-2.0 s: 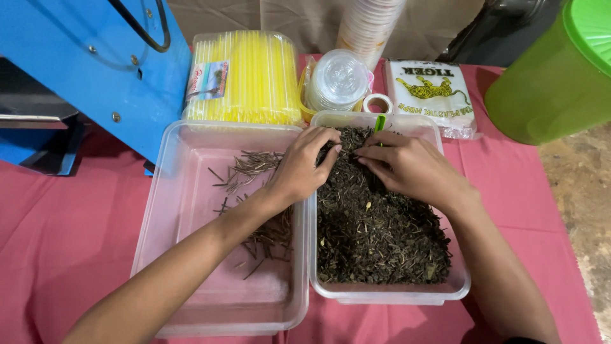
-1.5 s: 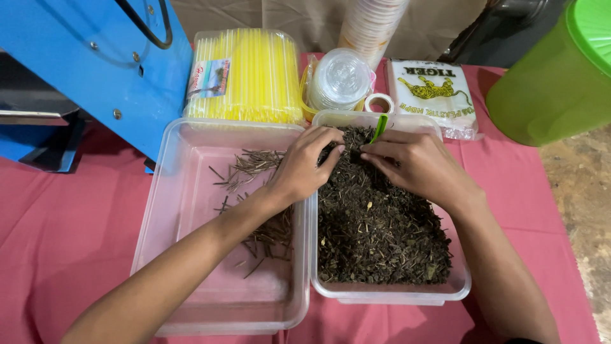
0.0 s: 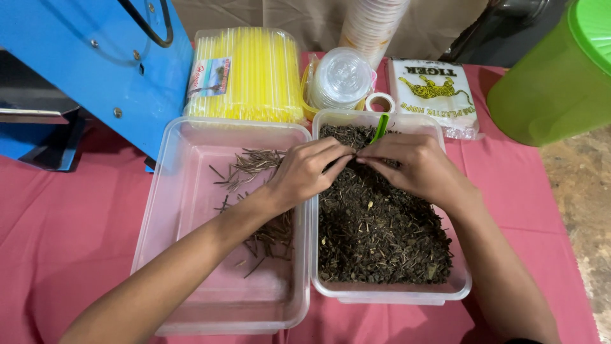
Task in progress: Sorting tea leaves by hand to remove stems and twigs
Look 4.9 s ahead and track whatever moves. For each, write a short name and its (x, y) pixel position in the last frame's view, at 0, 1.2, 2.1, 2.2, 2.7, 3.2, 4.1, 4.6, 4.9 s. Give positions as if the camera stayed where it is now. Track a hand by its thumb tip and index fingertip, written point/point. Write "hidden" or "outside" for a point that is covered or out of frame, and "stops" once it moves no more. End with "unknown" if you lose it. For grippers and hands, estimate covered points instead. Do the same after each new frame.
green plastic scoop: (380, 129) (380, 129) (380, 129) (380, 129) (380, 129) (380, 129) (430, 153) (430, 231) (407, 195)
left hand: (348, 157)/(352, 154) (346, 164)/(363, 143) (286, 180)/(304, 160) (269, 185)/(292, 166) (278, 189)/(293, 165) (343, 190)/(344, 182) (366, 176)/(368, 171) (362, 180)/(360, 178) (360, 176)/(362, 174)
right hand: (363, 162)/(357, 156) (365, 166)/(354, 159) (301, 182)/(291, 177) (287, 186)/(278, 180) (295, 189)/(289, 186) (373, 160)/(395, 163) (432, 132)/(439, 130) (400, 197)/(406, 192) (397, 177)/(395, 155)

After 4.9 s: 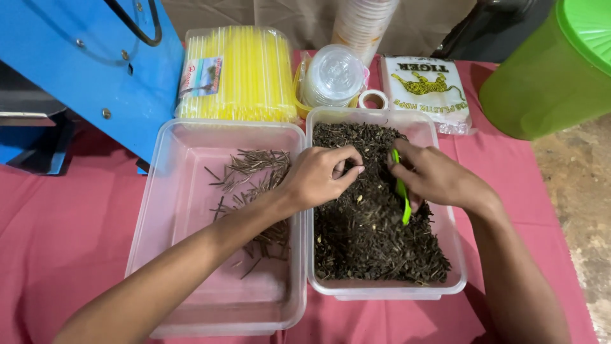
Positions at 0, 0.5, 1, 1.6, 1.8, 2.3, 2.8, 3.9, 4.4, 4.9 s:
green plastic scoop: (402, 190) (401, 149) (412, 161) (407, 192) (407, 175) (394, 137) (396, 132) (399, 127) (407, 129) (403, 113)
left hand: (355, 171)/(357, 169) (352, 164)/(356, 160) (355, 161)/(354, 163) (350, 168)/(355, 166) (349, 166)/(354, 164) (348, 170)/(357, 169) (352, 174)/(360, 173) (351, 145)/(358, 141) (350, 128)/(355, 127) (348, 133)/(353, 133)
right hand: (391, 172)/(389, 150) (406, 127)/(408, 117) (406, 150)/(415, 146) (398, 177)/(388, 172) (402, 158)/(392, 154) (406, 133)/(401, 124) (417, 119)/(414, 117) (418, 112)/(413, 111) (403, 114)/(409, 110) (397, 120)/(398, 121)

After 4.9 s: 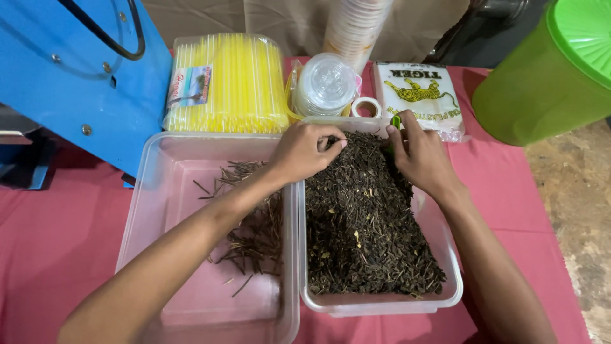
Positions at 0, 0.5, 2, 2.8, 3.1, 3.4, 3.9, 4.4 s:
green plastic scoop: (395, 123) (414, 133) (412, 154) stops
left hand: (340, 145)/(345, 144) (343, 148)/(346, 147) (341, 146)/(346, 146) (341, 147)/(345, 147) (341, 146)/(345, 147) (342, 147)/(346, 147) (341, 148)/(346, 148) (354, 155)/(359, 151)
right hand: (390, 131)/(390, 131) (396, 138)/(396, 136) (407, 150)/(403, 142) (382, 164)/(379, 153) (388, 171)/(374, 157) (384, 165)/(372, 156) (367, 167)/(362, 161) (370, 164)/(365, 158)

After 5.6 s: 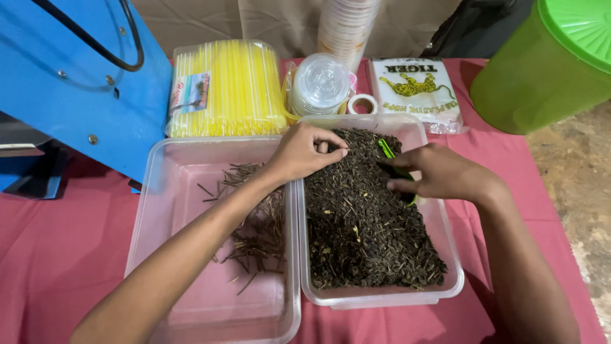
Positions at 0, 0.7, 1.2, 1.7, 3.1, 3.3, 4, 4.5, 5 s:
green plastic scoop: (399, 172) (413, 192) (413, 192) (413, 192) (397, 130) (393, 138) (385, 141) (389, 144) (372, 131)
left hand: (339, 155)/(344, 151) (340, 149)/(347, 146) (336, 145)/(343, 140) (327, 135)/(333, 131) (333, 145)/(335, 140) (328, 147)/(334, 145) stops
right hand: (391, 187)/(386, 170) (388, 155)/(376, 143) (377, 162)/(370, 146) (344, 149)/(340, 143) (403, 127)/(402, 122) (394, 135)/(396, 128) (385, 137)/(383, 134) (402, 150)/(396, 138) (386, 139)/(383, 129)

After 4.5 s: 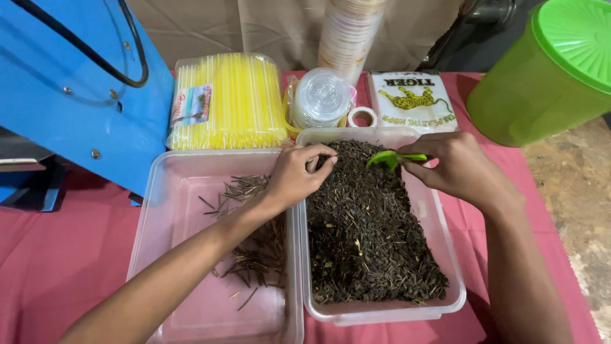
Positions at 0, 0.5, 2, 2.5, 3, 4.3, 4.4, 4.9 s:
green plastic scoop: (392, 159) (375, 145) (393, 134) stops
right hand: (404, 163)/(398, 152) (388, 152)/(385, 142) (357, 173)/(354, 164) (358, 167)/(354, 157) (360, 164)/(356, 157) (359, 183)/(356, 174) (359, 181)/(357, 173) (355, 174)/(353, 166)

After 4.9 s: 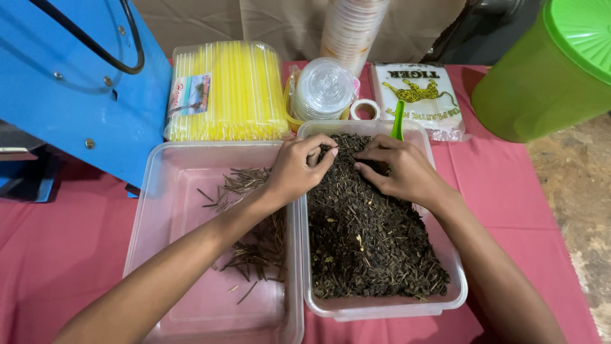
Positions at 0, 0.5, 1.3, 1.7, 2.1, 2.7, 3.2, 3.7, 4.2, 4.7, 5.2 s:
left hand: (334, 153)/(339, 152) (333, 153)/(339, 152) (333, 155)/(339, 152) (335, 161)/(340, 157) (335, 163)/(342, 160) (342, 164)/(351, 158) (333, 156)/(340, 153) (333, 153)/(338, 153) (343, 162)/(349, 160) (336, 165)/(341, 162) (333, 155)/(334, 151)
right hand: (358, 168)/(355, 160) (359, 169)/(355, 165) (365, 153)/(362, 143) (365, 154)/(365, 148) (357, 163)/(351, 158) (360, 165)/(353, 160) (355, 173)/(351, 159) (359, 166)/(356, 159) (355, 170)/(349, 166) (359, 168)/(352, 160) (344, 161)/(331, 150)

